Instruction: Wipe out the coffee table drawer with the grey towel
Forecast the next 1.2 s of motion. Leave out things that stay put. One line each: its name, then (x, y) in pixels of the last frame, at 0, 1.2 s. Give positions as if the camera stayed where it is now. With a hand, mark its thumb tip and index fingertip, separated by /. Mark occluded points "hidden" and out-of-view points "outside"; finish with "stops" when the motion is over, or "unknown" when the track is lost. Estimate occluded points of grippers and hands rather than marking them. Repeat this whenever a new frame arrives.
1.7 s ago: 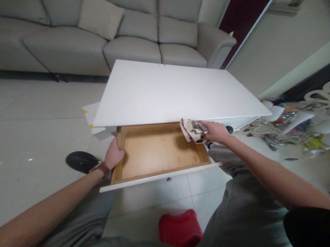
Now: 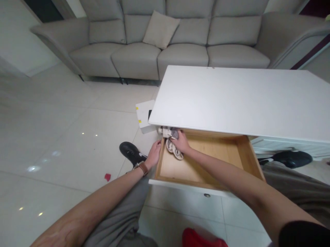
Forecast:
left hand: (160, 144)/(163, 141) (154, 143)/(155, 143)
right hand: (173, 138)/(174, 130) (176, 145)/(168, 134)

